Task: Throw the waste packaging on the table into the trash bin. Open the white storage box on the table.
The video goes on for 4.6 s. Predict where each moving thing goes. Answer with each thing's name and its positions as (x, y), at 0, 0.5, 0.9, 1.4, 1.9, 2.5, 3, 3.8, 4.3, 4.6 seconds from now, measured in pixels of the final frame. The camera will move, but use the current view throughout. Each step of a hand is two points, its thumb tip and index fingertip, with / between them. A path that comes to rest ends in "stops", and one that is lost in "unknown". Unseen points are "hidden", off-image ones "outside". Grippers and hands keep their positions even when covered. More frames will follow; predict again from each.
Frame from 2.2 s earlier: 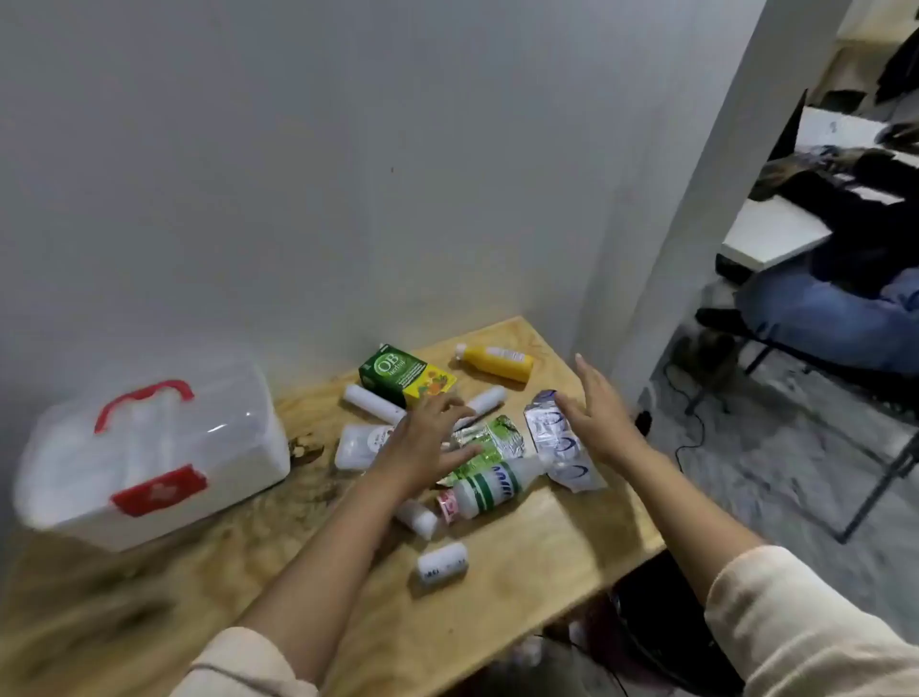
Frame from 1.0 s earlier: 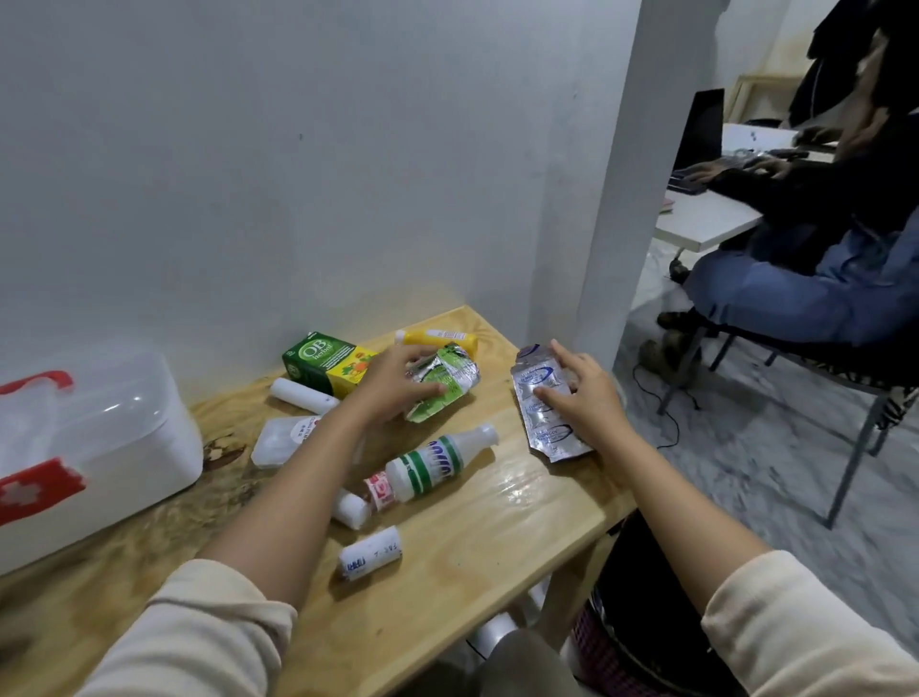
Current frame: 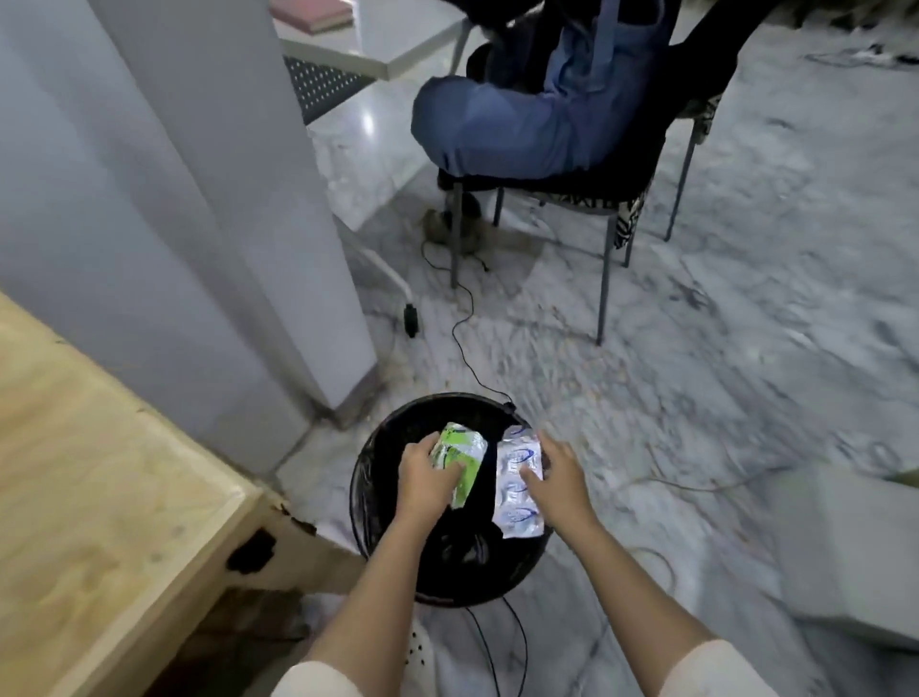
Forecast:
green foil wrapper: (459, 460) (439, 492) (442, 516) (442, 516) hidden hidden hidden hidden hidden hidden
silver foil wrapper with blue print: (518, 483) (498, 512) (484, 533) (484, 533) hidden hidden hidden hidden hidden hidden
left hand: (461, 467)/(440, 437) (443, 483)/(420, 464) (457, 444)/(429, 417) (131, 383)/(71, 295) unknown
right hand: (523, 468)/(538, 430) (500, 488)/(513, 460) (510, 449)/(515, 419) (329, 365)/(339, 266) unknown

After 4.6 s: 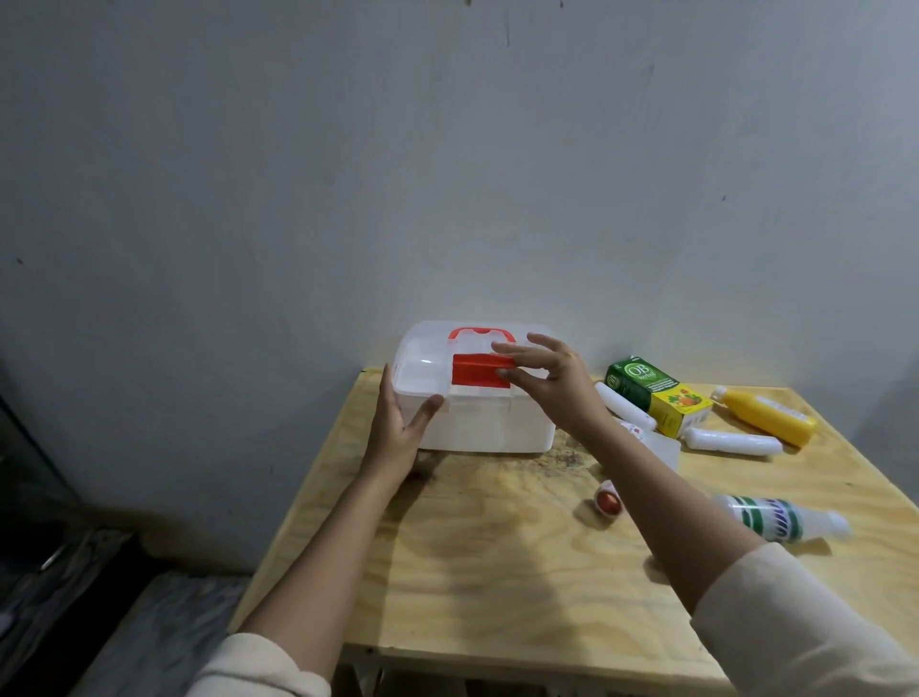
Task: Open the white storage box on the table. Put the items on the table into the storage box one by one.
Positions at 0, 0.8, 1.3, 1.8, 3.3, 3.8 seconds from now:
white storage box with red handle: (474, 394) (492, 407) (495, 414) (494, 414) (485, 405) (490, 408)
green and yellow medicine carton: (658, 395) (658, 395) (658, 395) (658, 395) (656, 341) (555, 359)
left hand: (441, 392)/(397, 358) (457, 378)/(429, 349) (459, 379)/(416, 343) (447, 383)/(410, 346) (478, 400)/(434, 352) (486, 404)/(445, 352)
right hand: (501, 367)/(495, 344) (513, 252)/(513, 257) (557, 248)/(544, 244) (562, 276)/(565, 270) (655, 355)/(687, 342) (565, 368)/(568, 319)

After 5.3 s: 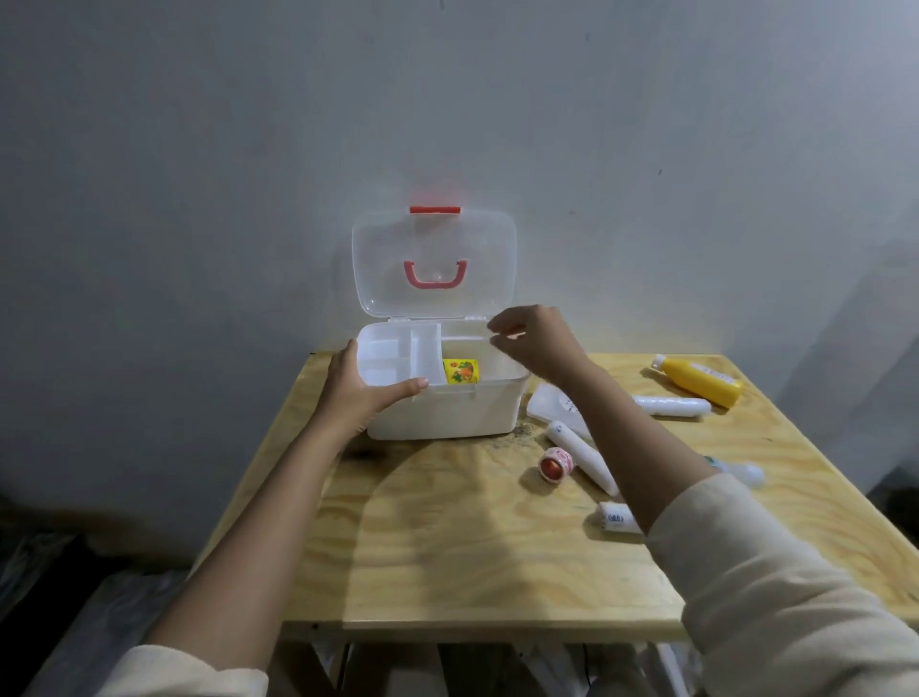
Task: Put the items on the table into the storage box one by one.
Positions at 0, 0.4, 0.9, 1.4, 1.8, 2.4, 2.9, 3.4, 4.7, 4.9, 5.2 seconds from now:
flat translucent plastic case: (554, 408) (570, 409) (594, 359) (487, 348) (468, 357) (462, 363) stops
white bottle with green label: (735, 473) (735, 473) (735, 473) (735, 473) (735, 473) (735, 473) (735, 473) (735, 473) (683, 421) (636, 350) (512, 335)
left hand: (430, 381)/(381, 337) (431, 382)/(370, 337) (431, 378)/(370, 333) (429, 378)/(369, 334) (424, 380)/(361, 335) (420, 377)/(361, 332) (432, 379)/(370, 336) (420, 375)/(353, 345) (417, 375)/(352, 347) (416, 377)/(354, 345) (432, 378)/(384, 337)
right hand: (501, 338)/(496, 326) (586, 431)/(593, 394) (595, 391)/(617, 363) (498, 366)/(508, 320) (468, 381)/(481, 348) (473, 382)/(476, 355) (486, 352)/(485, 337) (659, 415)/(661, 406) (689, 404)/(702, 393) (649, 335)/(664, 316) (510, 312)/(516, 285)

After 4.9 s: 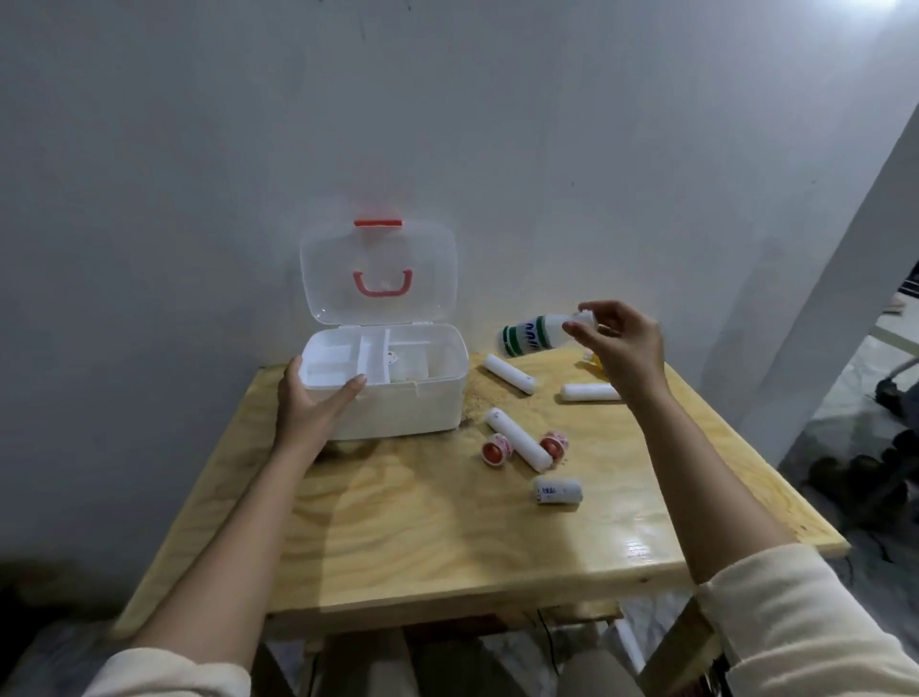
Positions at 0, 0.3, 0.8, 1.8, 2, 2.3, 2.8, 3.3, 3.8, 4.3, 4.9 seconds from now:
white bottle with green label: (543, 333) (440, 329) (401, 353) (405, 366) stops
yellow bottle with white cap: (593, 359) (593, 359) (593, 359) (593, 359) (593, 359) (593, 359) (607, 362) (529, 298) (439, 341) (443, 366) (432, 366)
left hand: (362, 378)/(301, 352) (376, 376)/(331, 343) (383, 389)/(346, 338) (384, 388)/(330, 342) (382, 387)/(332, 340) (382, 388)/(327, 343) (383, 388)/(318, 343) (382, 387)/(328, 339) stops
right hand: (564, 324)/(577, 308) (443, 312)/(448, 287) (394, 337)/(397, 315) (402, 365)/(402, 346) (402, 350)/(408, 347) (543, 337)/(540, 330) (611, 370)/(618, 359) (520, 295)/(535, 280) (430, 352)/(436, 324) (434, 367)/(434, 362) (411, 354)/(405, 341)

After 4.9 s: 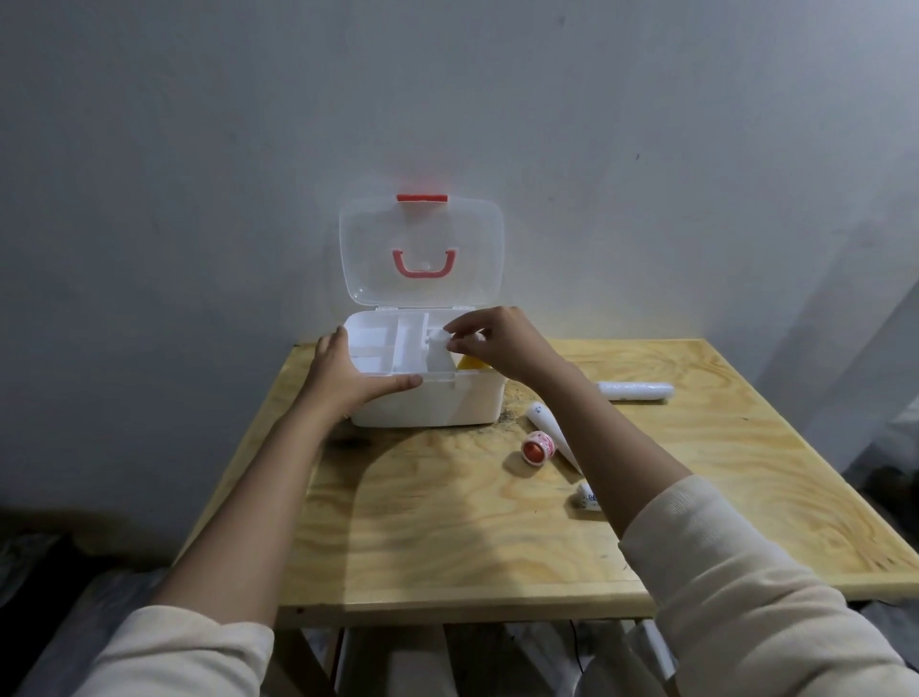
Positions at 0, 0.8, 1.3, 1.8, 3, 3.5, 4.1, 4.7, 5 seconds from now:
long white bandage roll: (556, 364) (556, 364) (556, 364) (544, 358) (507, 295) (495, 332) (465, 324) stops
long white bandage roll: (635, 391) (635, 391) (635, 391) hidden (529, 251) (493, 299) (492, 304) (481, 327) (480, 326)
right hand: (451, 342)/(445, 327) (467, 341)/(463, 325) (626, 377)/(665, 370) (534, 353)/(580, 338) (513, 268)/(524, 252) (485, 319)/(492, 298) (485, 318)/(494, 300) (490, 327)/(480, 323) (489, 327)/(483, 322)

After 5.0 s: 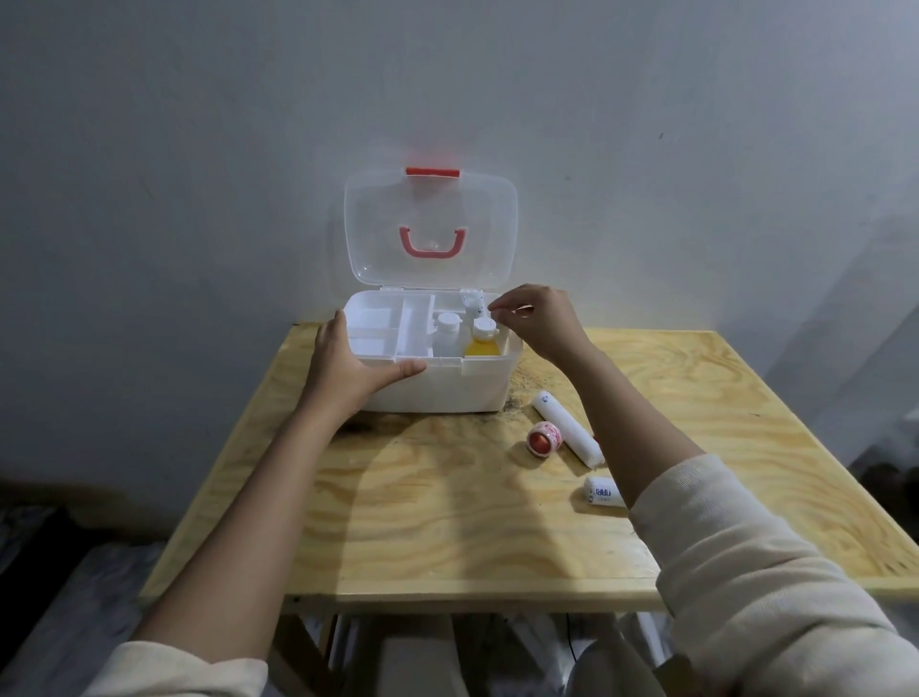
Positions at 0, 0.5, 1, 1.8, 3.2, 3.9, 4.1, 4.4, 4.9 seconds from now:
long white bandage roll: (569, 428) (569, 428) (563, 412) (570, 398) (422, 330) (416, 338) (410, 335) hidden hidden
short bandage roll with blue print: (605, 492) (605, 492) hidden hidden hidden hidden hidden (383, 344) (394, 351)
left hand: (428, 361)/(365, 308) (425, 359)/(347, 312) (424, 358)/(349, 313) (431, 360)/(353, 314) (405, 366)/(357, 321) (400, 366)/(349, 318) (405, 364)/(356, 319) (388, 370)/(360, 333) (392, 369)/(361, 328)
right hand: (498, 311)/(491, 306) (567, 391)/(560, 373) (577, 434)/(574, 404) (581, 400)/(583, 399) (423, 327)/(435, 325) (421, 313)/(445, 332) (409, 286)/(425, 322) (361, 294)/(385, 326) (389, 343)/(381, 341)

